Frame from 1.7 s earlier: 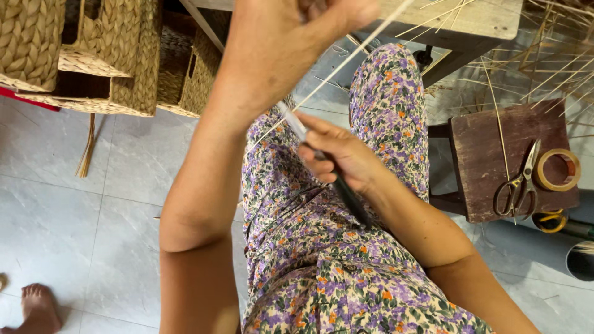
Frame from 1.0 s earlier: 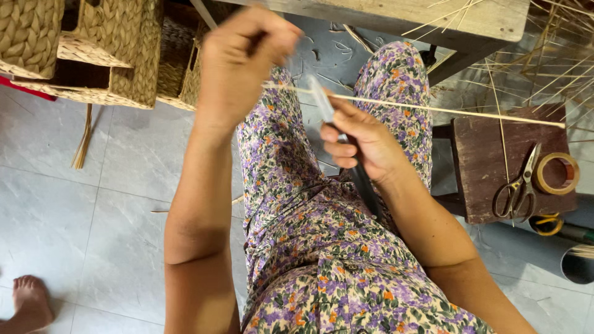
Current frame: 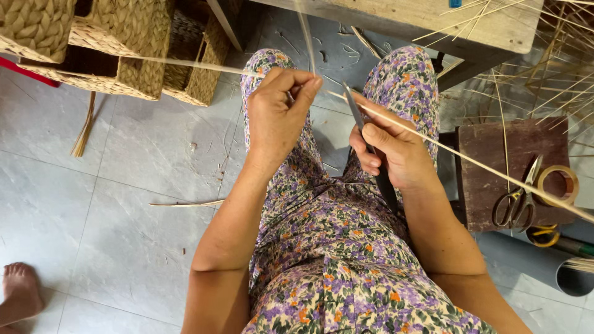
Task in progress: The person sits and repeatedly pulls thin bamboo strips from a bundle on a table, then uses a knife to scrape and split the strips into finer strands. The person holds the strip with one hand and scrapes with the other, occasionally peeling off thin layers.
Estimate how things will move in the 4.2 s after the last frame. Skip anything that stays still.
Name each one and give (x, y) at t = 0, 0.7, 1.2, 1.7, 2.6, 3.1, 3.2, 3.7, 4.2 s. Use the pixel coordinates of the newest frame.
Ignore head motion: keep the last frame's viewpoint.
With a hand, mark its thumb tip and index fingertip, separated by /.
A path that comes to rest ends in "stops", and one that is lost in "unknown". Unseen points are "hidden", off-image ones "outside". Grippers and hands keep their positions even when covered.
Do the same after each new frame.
black-handled knife: (370, 147) (422, 134) (401, 156) (352, 236) (428, 121) (459, 96) (436, 106) (374, 140) (370, 140)
thin bamboo strip: (445, 148) (388, 67) (349, 111) (378, 149) (401, 89) (370, 77) (364, 88) (369, 103) (362, 113)
left hand: (314, 82)/(309, 77) (200, 97)/(196, 96) (284, 76)/(299, 64) (368, 83)/(378, 50) (394, 90)/(413, 87) (317, 98)/(331, 83) (329, 111)/(341, 97) (348, 118)/(352, 118) (341, 132)/(345, 122)
right hand: (370, 127)/(354, 96) (435, 118)/(418, 82) (392, 146)/(372, 121) (363, 233)/(334, 229) (428, 108)/(429, 64) (462, 73)/(459, 44) (433, 82)/(430, 55) (362, 127)/(359, 106) (358, 131)/(358, 118)

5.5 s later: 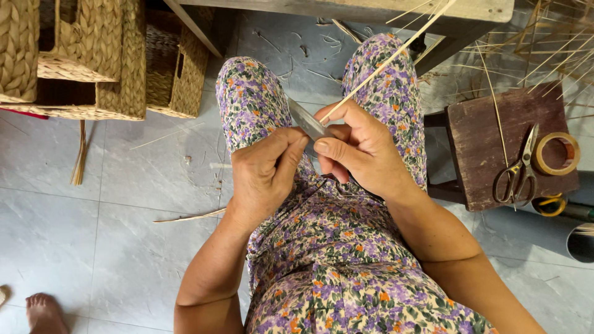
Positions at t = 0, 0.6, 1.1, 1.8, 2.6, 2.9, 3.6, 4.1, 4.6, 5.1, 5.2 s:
black-handled knife: (329, 148) (357, 133) (395, 103) (366, 124) (446, 86) (509, 93) (337, 136) outside outside outside outside
thin bamboo strip: (325, 119) (324, 122) (332, 112) (323, 118) (347, 112) (376, 105) (305, 30) (361, 7) outside outside outside
left hand: (304, 140)/(304, 136) (295, 149)/(297, 142) (272, 159)/(275, 150) (296, 150)/(298, 131) (259, 164)/(266, 158) (216, 174)/(225, 170) (294, 53)/(295, 49) (283, 60)/(287, 55) outside outside outside
right hand: (319, 142)/(317, 126) (347, 113)/(346, 100) (383, 83)/(385, 74) (353, 103)/(355, 91) (445, 63)/(444, 56) (539, 46)/(536, 47) (321, 112)/(302, 90) outside outside outside outside

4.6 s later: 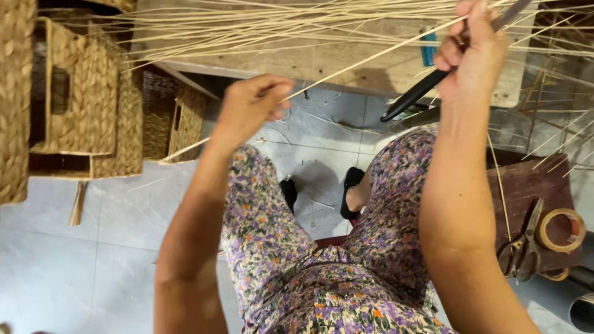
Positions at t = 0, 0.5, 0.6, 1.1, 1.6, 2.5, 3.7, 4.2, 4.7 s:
black-handled knife: (459, 58) (471, 55) (481, 58) (459, 61) (475, 57) (434, 59) (430, 54) (391, 63) (408, 61)
thin bamboo strip: (353, 67) (367, 54) (368, 58) (369, 56) (356, 47) hidden hidden hidden hidden
left hand: (284, 90)/(289, 85) (274, 66)/(270, 71) (245, 62)/(246, 66) (318, 71)/(313, 64) (243, 56)/(242, 61) (261, 3)/outside outside unknown
right hand: (484, 3)/(465, 18) (501, 7)/(479, 19) (511, 9)/(489, 21) (488, 9)/(468, 23) (512, 10)/(490, 20) (435, 20)/(427, 16) (426, 16)/(415, 10) (376, 34)/(361, 28) (395, 29)/(379, 25)

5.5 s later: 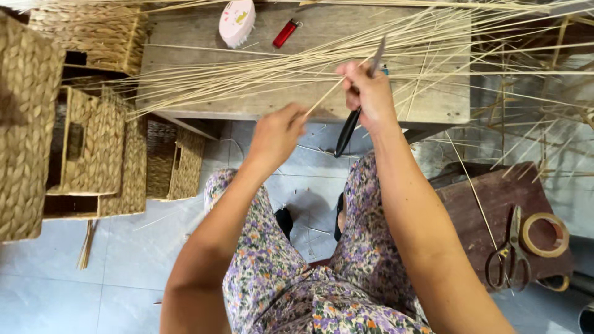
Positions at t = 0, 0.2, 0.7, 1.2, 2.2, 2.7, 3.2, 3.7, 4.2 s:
black-handled knife: (361, 97) (391, 100) (372, 174) (338, 278) (338, 282) (331, 332) outside (329, 328) (327, 329)
thin bamboo strip: (336, 85) (317, 121) (17, 284) (155, 292) outside outside outside outside outside
left hand: (305, 116)/(306, 112) (247, 182)/(251, 177) (40, 287)/(47, 281) (231, 269)/(233, 268) (297, 296)/(298, 279) (297, 310)/(302, 297) (299, 312)/(301, 299) (299, 309)/(302, 301) (297, 302)/(298, 300)
right hand: (351, 66)/(344, 72) (400, 61)/(388, 69) (372, 139)/(350, 137) (311, 275)/(301, 240) (352, 279)/(315, 257) outside/(326, 280) outside/(323, 286) outside/(326, 286) outside/(323, 285)

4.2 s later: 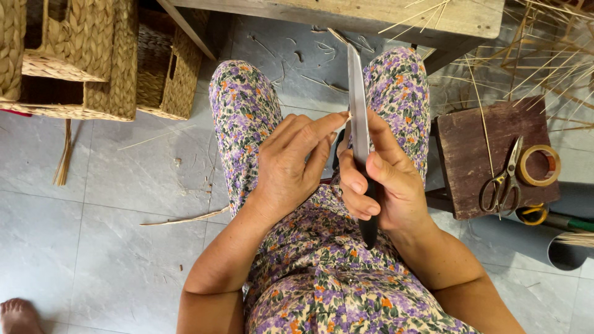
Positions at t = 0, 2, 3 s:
black-handled knife: (362, 148) (330, 153) (330, 151)
thin bamboo strip: (297, 195) (305, 115) (303, 114)
left hand: (329, 132)/(337, 114) (329, 57)/(318, 42) (320, 67)/(314, 63)
right hand: (379, 156)/(361, 109) (329, 131)/(309, 111) (323, 129)/(306, 111)

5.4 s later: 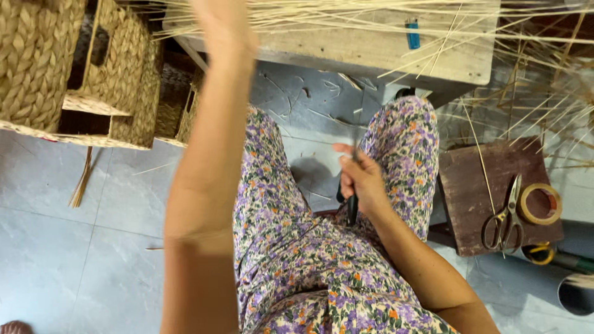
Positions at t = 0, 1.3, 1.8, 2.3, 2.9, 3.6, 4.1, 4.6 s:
black-handled knife: (355, 172) (389, 5) outside outside outside (381, 3) (438, 85) (438, 197)
right hand: (345, 158)/(337, 147) outside outside outside outside outside (429, 84)/(434, 68) (428, 195)/(440, 188)

